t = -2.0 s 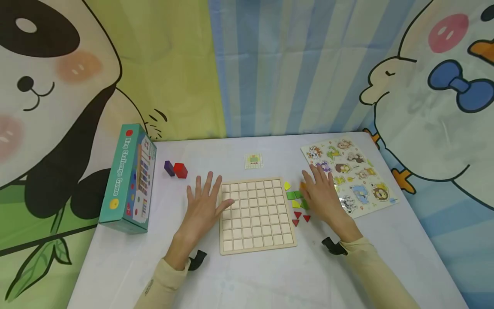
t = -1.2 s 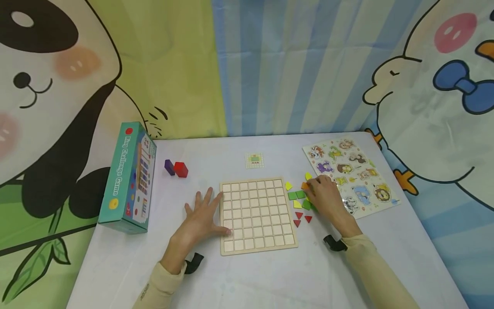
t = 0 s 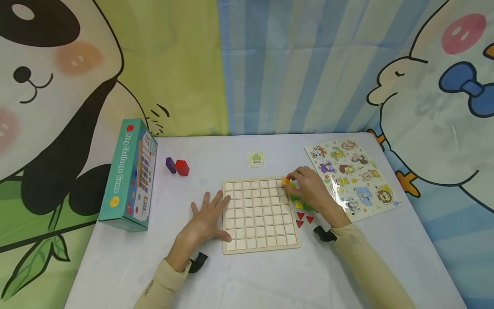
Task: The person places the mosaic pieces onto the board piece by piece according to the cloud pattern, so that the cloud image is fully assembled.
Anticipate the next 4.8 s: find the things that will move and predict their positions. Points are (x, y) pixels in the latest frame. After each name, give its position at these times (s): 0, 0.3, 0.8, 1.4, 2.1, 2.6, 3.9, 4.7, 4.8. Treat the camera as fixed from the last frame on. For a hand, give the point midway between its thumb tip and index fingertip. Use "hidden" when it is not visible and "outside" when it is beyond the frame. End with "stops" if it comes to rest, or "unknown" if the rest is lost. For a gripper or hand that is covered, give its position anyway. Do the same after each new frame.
orange square tile: (286, 181) (269, 185) (257, 191) stops
right hand: (285, 184) (268, 188) (258, 193) (257, 194) (297, 185) (313, 182) (311, 182) stops

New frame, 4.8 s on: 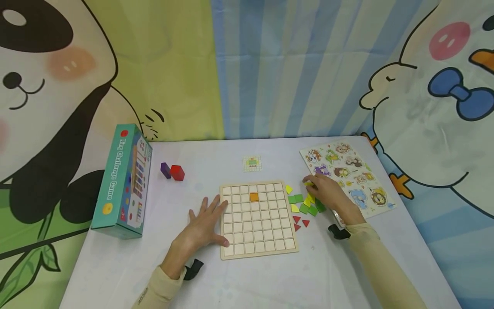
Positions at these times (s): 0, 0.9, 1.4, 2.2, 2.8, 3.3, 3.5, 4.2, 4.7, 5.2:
yellow quarter-circle tile: (308, 183) (305, 183) (282, 184) (263, 196) stops
right hand: (304, 185) (301, 185) (279, 187) (260, 199) (258, 198) (259, 197) (268, 195) (311, 194) (316, 195) (310, 194)

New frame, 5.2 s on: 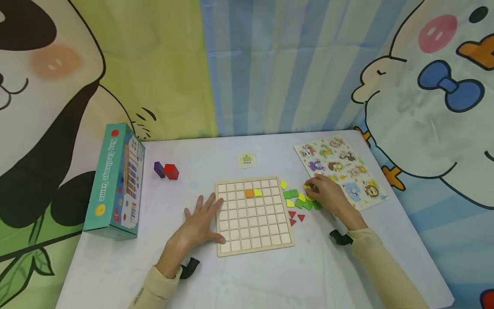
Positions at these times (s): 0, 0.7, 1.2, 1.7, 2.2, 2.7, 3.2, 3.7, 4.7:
yellow quarter-circle tile: (307, 187) (305, 185) (305, 184) (304, 184) (295, 182) (277, 186) (268, 197) stops
right hand: (304, 190) (304, 187) (302, 187) (300, 185) (293, 182) (277, 186) (267, 196) (265, 200) (275, 195)

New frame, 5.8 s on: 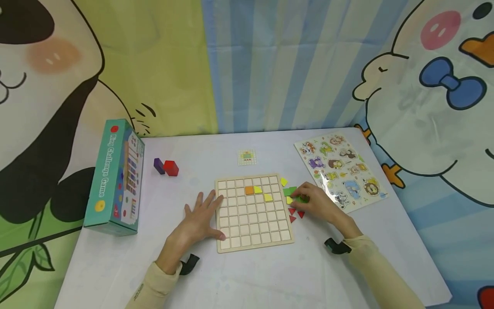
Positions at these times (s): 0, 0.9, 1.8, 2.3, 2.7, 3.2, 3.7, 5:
yellow quarter-circle tile: (289, 200) (289, 199) (273, 202) (271, 203) stops
right hand: (290, 202) (286, 202) (273, 202) (270, 204) (269, 207) (268, 208) (280, 198) (293, 193)

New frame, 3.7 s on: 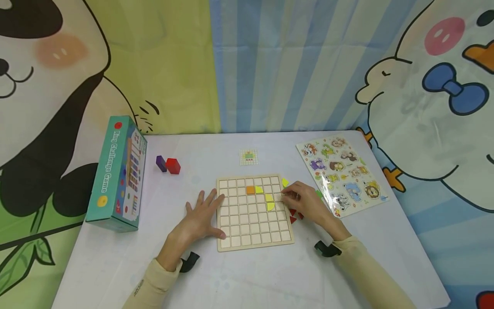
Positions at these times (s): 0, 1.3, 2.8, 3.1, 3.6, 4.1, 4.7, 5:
green square tile: hidden (296, 191) (263, 195) stops
right hand: (281, 198) (294, 194) (261, 199) (259, 201) (258, 201) (274, 196) (307, 197) (315, 203)

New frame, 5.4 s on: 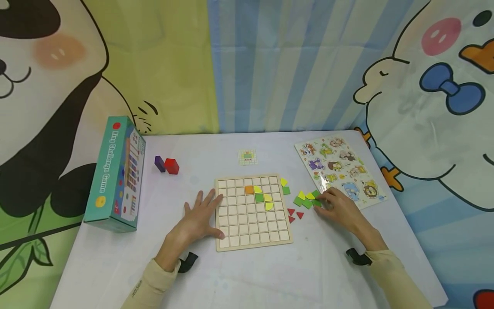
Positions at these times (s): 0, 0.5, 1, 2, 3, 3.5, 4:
green square tile: (316, 203) (318, 205) (318, 203) (308, 199) (261, 206) stops
right hand: (316, 207) (318, 209) (318, 208) (309, 203) (261, 209) (262, 208) (277, 201)

